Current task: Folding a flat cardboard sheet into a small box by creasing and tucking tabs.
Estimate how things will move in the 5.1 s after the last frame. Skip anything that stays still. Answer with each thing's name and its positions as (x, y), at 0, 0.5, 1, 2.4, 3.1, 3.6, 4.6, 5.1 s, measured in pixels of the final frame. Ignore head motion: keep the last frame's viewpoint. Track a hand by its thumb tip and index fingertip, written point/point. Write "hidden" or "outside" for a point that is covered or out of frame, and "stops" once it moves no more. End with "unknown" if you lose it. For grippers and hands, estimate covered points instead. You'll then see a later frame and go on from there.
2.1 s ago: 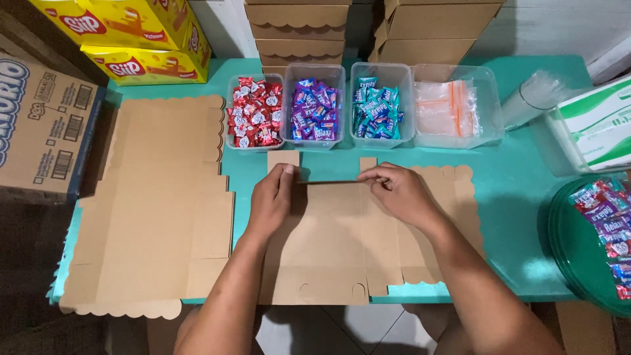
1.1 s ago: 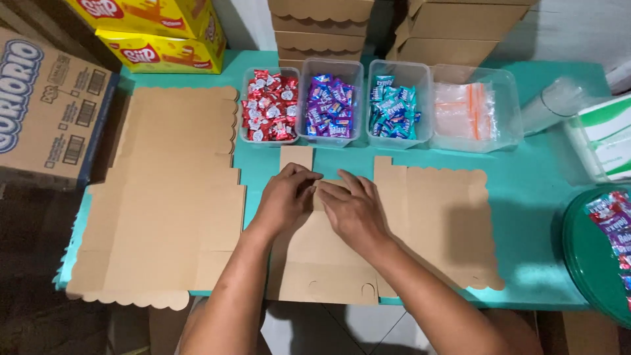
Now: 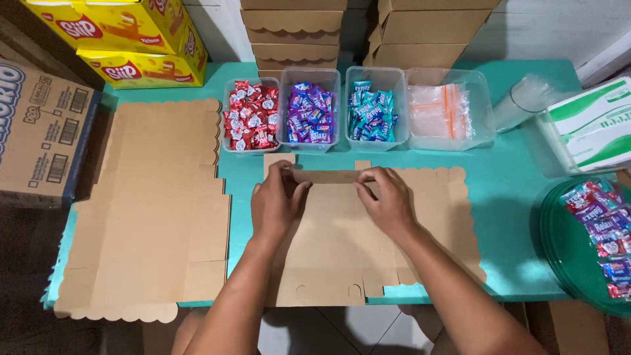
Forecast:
scalloped brown cardboard box blank: (365, 231) (361, 231) (349, 233) (351, 232) (352, 231) (352, 231) (344, 235) (349, 236)
left hand: (307, 185)/(289, 167) (303, 185)/(303, 179) (298, 195)/(303, 184) (333, 196)/(347, 194) (339, 199)/(341, 194) (330, 199)/(349, 188) (367, 190)/(367, 176) (379, 188)/(379, 172)
right hand: (359, 186)/(364, 183) (348, 188)/(344, 177) (365, 181)/(358, 171) (382, 197)/(375, 195) (357, 196)/(359, 199) (374, 187)/(385, 189) (418, 190)/(417, 162) (422, 188)/(417, 170)

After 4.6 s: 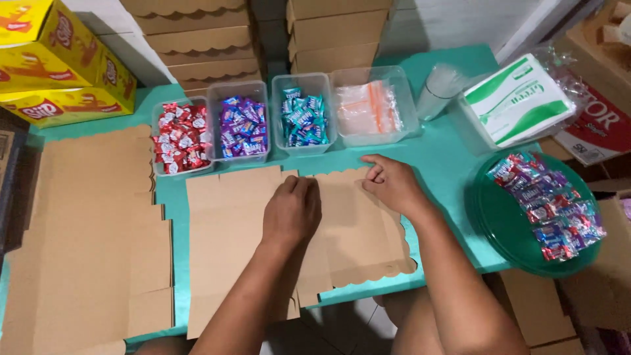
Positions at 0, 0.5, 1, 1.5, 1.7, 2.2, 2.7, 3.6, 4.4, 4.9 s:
left hand: (312, 196)/(312, 182) (324, 192)/(322, 176) (326, 196)/(329, 193) (329, 202)/(328, 195) (329, 205)/(331, 192) (326, 211)/(326, 190) (318, 201)/(329, 197) (339, 190)/(340, 181) (387, 185)/(384, 175) (389, 192)/(387, 190)
right hand: (365, 188)/(362, 162) (369, 186)/(363, 170) (385, 190)/(380, 185) (376, 193)/(371, 189) (368, 194)/(365, 195) (326, 195)/(323, 197) (376, 184)/(374, 176) (396, 164)/(389, 144) (395, 177)/(389, 170) (400, 192)/(394, 186)

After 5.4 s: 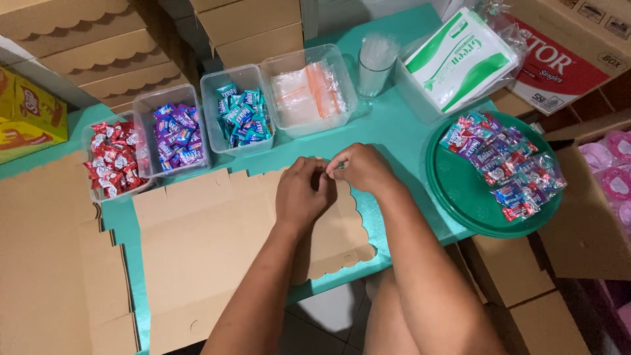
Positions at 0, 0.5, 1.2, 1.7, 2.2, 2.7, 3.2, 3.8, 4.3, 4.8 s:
left hand: (325, 180)/(326, 171) (323, 181)/(333, 182) (329, 179)/(333, 165) (321, 215)/(322, 198) (335, 255)/(319, 212) (331, 255)/(320, 214) (330, 250)/(320, 211) (332, 251)/(320, 213) (329, 251)/(319, 214) (318, 239)/(315, 214)
right hand: (336, 176)/(330, 171) (349, 170)/(345, 166) (341, 164)/(333, 158) (343, 181)/(338, 157) (362, 229)/(362, 215) (347, 236)/(339, 222) (349, 248)/(339, 251) (338, 206)/(335, 210) (325, 181)/(315, 179) (341, 250)/(341, 232)

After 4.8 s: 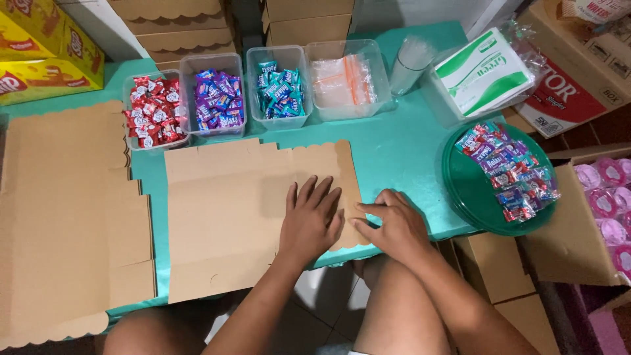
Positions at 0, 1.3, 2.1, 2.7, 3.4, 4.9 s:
scalloped brown cardboard box blank: (275, 209) (264, 213) (263, 214) (268, 215) (268, 215) (260, 207)
left hand: (340, 211)/(338, 190) (234, 199)/(261, 196) (252, 216)/(231, 188) (252, 218)/(232, 192) (246, 210)/(229, 187) (173, 216)/(158, 207)
right hand: (359, 225)/(360, 209) (296, 218)/(292, 208) (301, 236)/(293, 232) (286, 181)/(280, 174) (306, 220)/(293, 214) (251, 223)/(238, 206)

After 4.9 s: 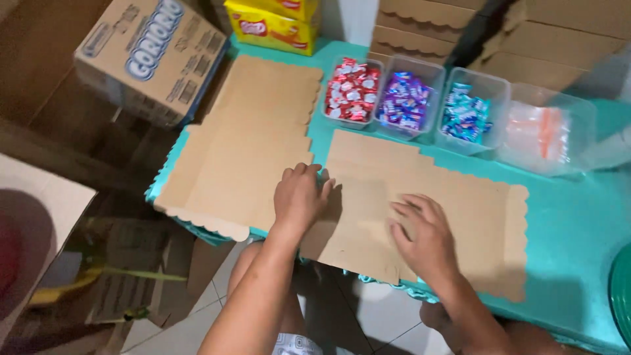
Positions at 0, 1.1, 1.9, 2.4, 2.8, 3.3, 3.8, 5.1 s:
scalloped brown cardboard box blank: (409, 215) (407, 213) (416, 222) (417, 216) (413, 218) (415, 221) (411, 218) (433, 226)
left hand: (331, 185)/(319, 171) (356, 194)/(362, 179) (350, 198)/(359, 173) (350, 207)/(357, 170) (352, 209)/(358, 171) (362, 200)/(361, 173) (350, 193)/(348, 185) (414, 221)/(414, 201)
right hand: (394, 224)/(392, 205) (375, 200)/(382, 185) (356, 257)/(351, 251) (367, 164)/(365, 160) (364, 176)/(363, 171) (365, 252)/(361, 242) (388, 235)/(393, 217) (522, 206)/(492, 199)

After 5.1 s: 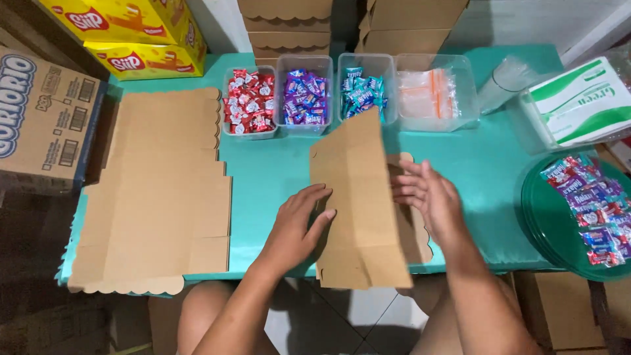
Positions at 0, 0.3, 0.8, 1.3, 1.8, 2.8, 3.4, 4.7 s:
scalloped brown cardboard box blank: (355, 207) (357, 213) (354, 209) (351, 210) (352, 209) (357, 211) (346, 208) (322, 214)
left hand: (331, 211)/(330, 190) (327, 215)/(329, 197) (316, 227)/(315, 189) (314, 233)/(313, 187) (314, 230)/(312, 186) (316, 208)/(307, 187) (258, 183)/(276, 178) (291, 196)/(290, 178)
right hand: (424, 162)/(402, 162) (394, 198)/(407, 164) (333, 255)/(332, 247) (327, 190)/(321, 181) (327, 207)/(321, 198) (395, 202)/(400, 192) (350, 208)/(348, 200) (350, 205)/(346, 190)

